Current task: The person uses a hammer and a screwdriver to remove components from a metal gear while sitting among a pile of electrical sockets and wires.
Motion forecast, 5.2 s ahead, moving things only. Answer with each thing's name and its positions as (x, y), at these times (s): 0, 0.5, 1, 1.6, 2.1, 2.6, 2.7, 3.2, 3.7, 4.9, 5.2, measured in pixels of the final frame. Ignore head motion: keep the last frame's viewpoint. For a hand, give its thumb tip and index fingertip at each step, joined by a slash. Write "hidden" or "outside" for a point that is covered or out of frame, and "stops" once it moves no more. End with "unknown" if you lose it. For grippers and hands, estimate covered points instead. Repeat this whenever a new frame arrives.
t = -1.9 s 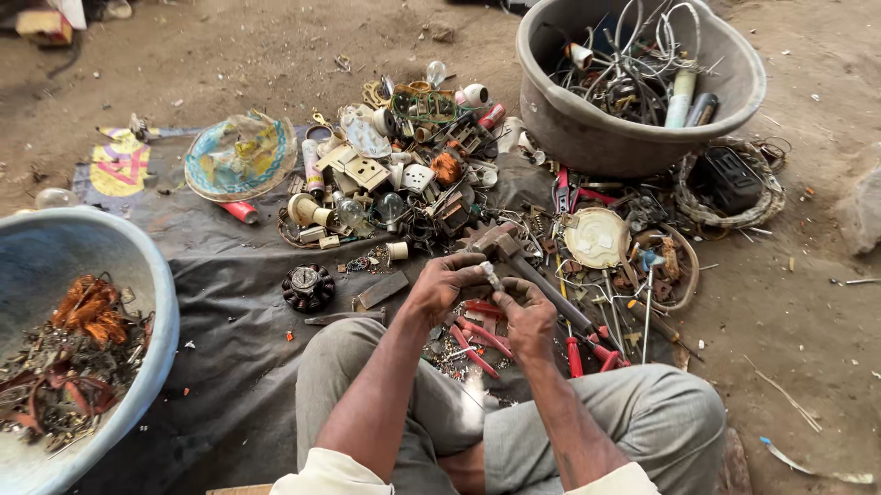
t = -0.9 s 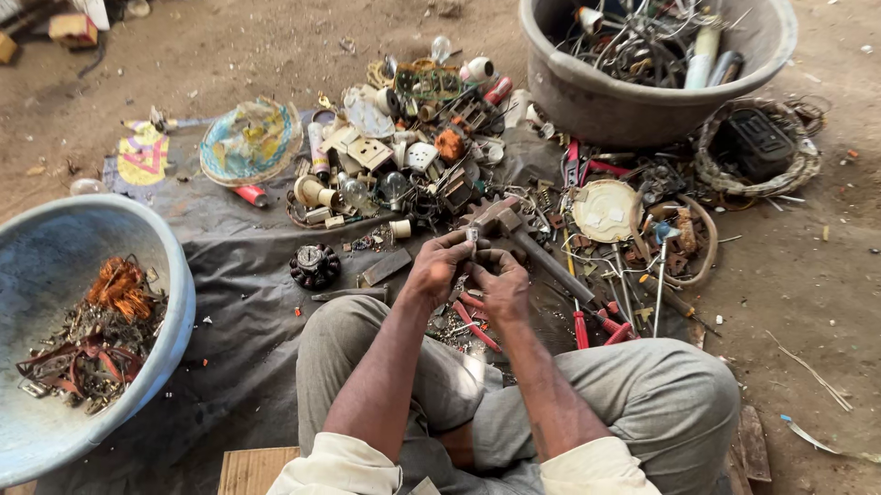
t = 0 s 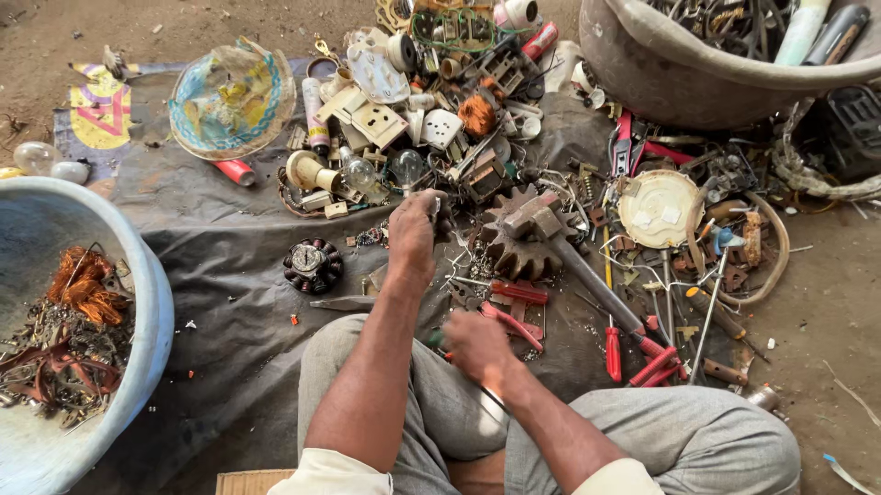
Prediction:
small metal electrical component: (436, 209) (467, 231) (456, 227) (460, 225) (457, 226) (472, 222) (473, 221) (481, 226) (478, 222) stops
yellow and grey screwdriver: (717, 315) (717, 315) (717, 315) (717, 315) (725, 313) (735, 311) (748, 327) (529, 311) (529, 279) stops
hammer with metal handle: (574, 261) (574, 261) (574, 261) (574, 261) (585, 236) stops
small green screwdriver: (434, 338) (534, 266) (484, 327) (481, 354) stops
left hand: (430, 193)/(443, 199) (465, 212)/(480, 229) (452, 203)/(464, 214) (460, 205)/(466, 220) (455, 206)/(466, 218) (459, 199)/(481, 207) (460, 198)/(483, 206) (475, 202)/(493, 211) stops
right hand: (443, 341)/(454, 336) (550, 290)/(545, 267) (503, 340)/(483, 324) (579, 334)/(594, 338) (699, 303)/(689, 300) (726, 317)/(750, 306) (749, 326)/(782, 323) (547, 339)/(528, 325) (531, 292)/(525, 276) (531, 287)/(525, 273) (541, 283)/(523, 279)

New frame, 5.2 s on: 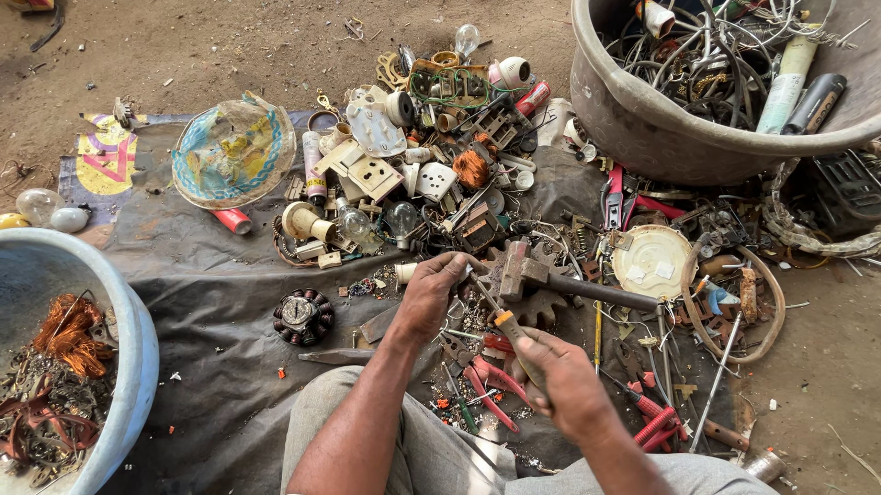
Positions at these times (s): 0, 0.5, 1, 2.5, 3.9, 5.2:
right hand: (527, 341)/(509, 335) (517, 351)/(510, 331) (512, 340)/(528, 318) (512, 348)/(535, 324) (525, 338)/(538, 330) (521, 331)/(537, 310)

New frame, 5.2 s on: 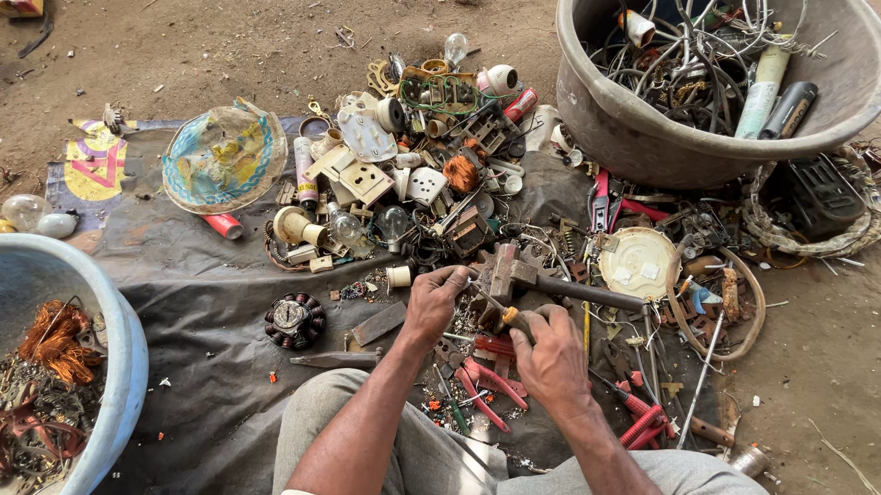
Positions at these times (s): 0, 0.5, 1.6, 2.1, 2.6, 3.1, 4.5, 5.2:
small metal electrical component: (467, 282) (487, 308) (494, 314) (493, 315) (492, 316) (460, 286) (474, 290) (484, 303)
yellow and grey screwdriver: (518, 322) (505, 344) (462, 404) (462, 404) (462, 404) (447, 381) (505, 358) (506, 358)
left hand: (463, 268)/(477, 278) (487, 288)/(495, 301) (497, 295)/(502, 310) (494, 293)/(504, 305) (493, 294)/(500, 308) (456, 265)/(464, 277) (474, 274)/(481, 283) (486, 291)/(486, 291)
right hand: (512, 332)/(527, 311) (519, 318)/(521, 311) (502, 316)/(505, 310) (501, 313)/(505, 307) (501, 315)/(503, 311) (446, 394)/(463, 387) (496, 327)/(486, 332) (495, 329)/(488, 326)

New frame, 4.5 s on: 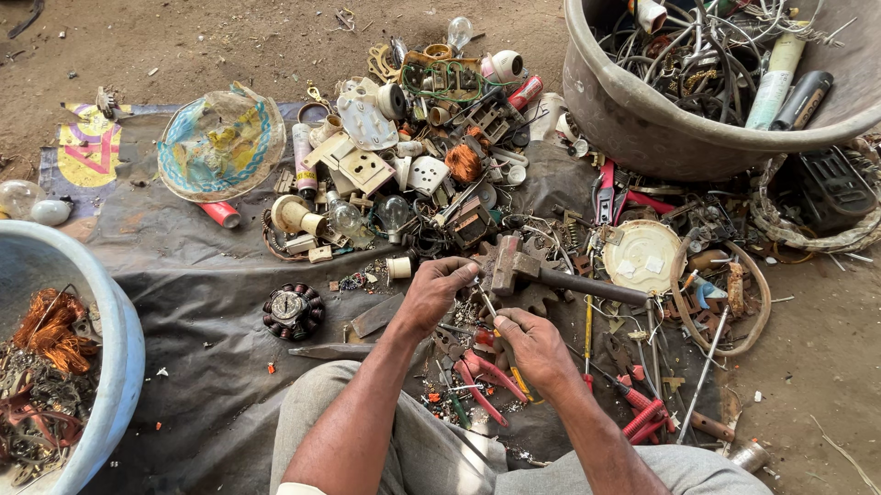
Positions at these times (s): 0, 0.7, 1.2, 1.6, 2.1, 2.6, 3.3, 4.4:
small metal electrical component: (476, 282) (487, 295) (489, 299) (494, 306) (494, 306) (498, 301) stops
left hand: (477, 265)/(483, 275) (488, 282)/(489, 282) (492, 285)/(494, 286) (498, 291)/(496, 287) (500, 291)/(498, 289) (500, 289)/(499, 290) (499, 285)/(504, 298) (494, 280)/(501, 294)
right hand: (498, 319)/(488, 324) (497, 321)/(490, 318) (494, 321)/(492, 312) (487, 323)/(504, 320) (495, 325)/(497, 319) (509, 302)/(499, 316) (506, 306)/(507, 301) (507, 306)/(506, 296)

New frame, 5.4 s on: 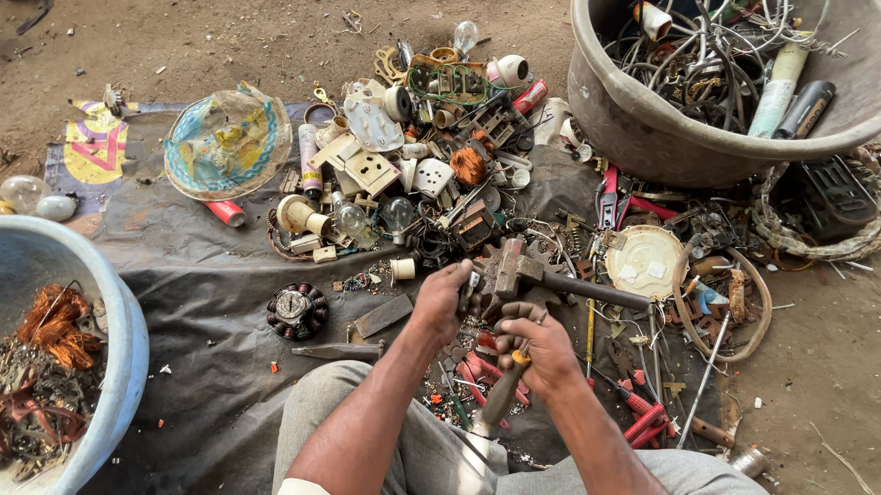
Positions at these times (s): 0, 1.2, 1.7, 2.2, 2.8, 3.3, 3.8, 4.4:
small metal electrical component: (472, 282) (489, 293) (495, 299) (473, 277) stops
yellow and grey screwdriver: (508, 381) (517, 374) (514, 350) (516, 350) (523, 347) (514, 355) (513, 342) (510, 342)
left hand: (466, 261)/(477, 274) (488, 276)/(498, 288) (497, 286)/(501, 291) (469, 257)/(482, 271) (473, 259)/(485, 270) (475, 265)/(486, 277) stops
right hand: (506, 321)/(508, 308) (512, 325)/(485, 334) (504, 337)/(509, 323) (538, 345)/(502, 314) (536, 333)/(505, 325) (523, 342)/(498, 334) (510, 350)/(518, 316) (510, 341)/(496, 336)

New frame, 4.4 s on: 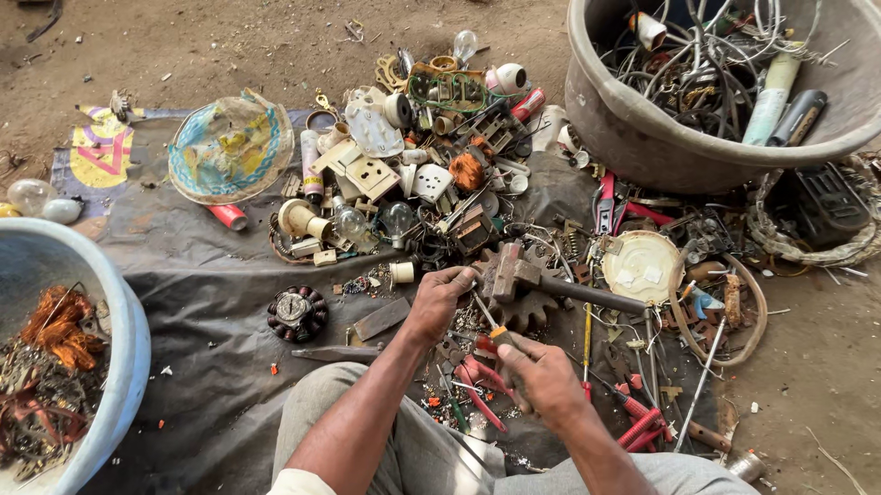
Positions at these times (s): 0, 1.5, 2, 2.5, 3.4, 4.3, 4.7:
yellow and grey screwdriver: (507, 345) (514, 330) (505, 344) (487, 354) (505, 329) (502, 335) (513, 348)
left hand: (470, 269)/(482, 284) (470, 263)/(479, 273) (489, 282)/(496, 291) (460, 263)/(476, 272) (454, 255)/(469, 264) (466, 261)/(478, 271) (467, 260)/(479, 270)
right hand: (506, 344)/(492, 339) (507, 336)/(524, 316) (512, 323)/(517, 322) (488, 370)/(494, 340) (511, 338)/(501, 333) (502, 335)/(493, 332) (519, 327)/(489, 336)

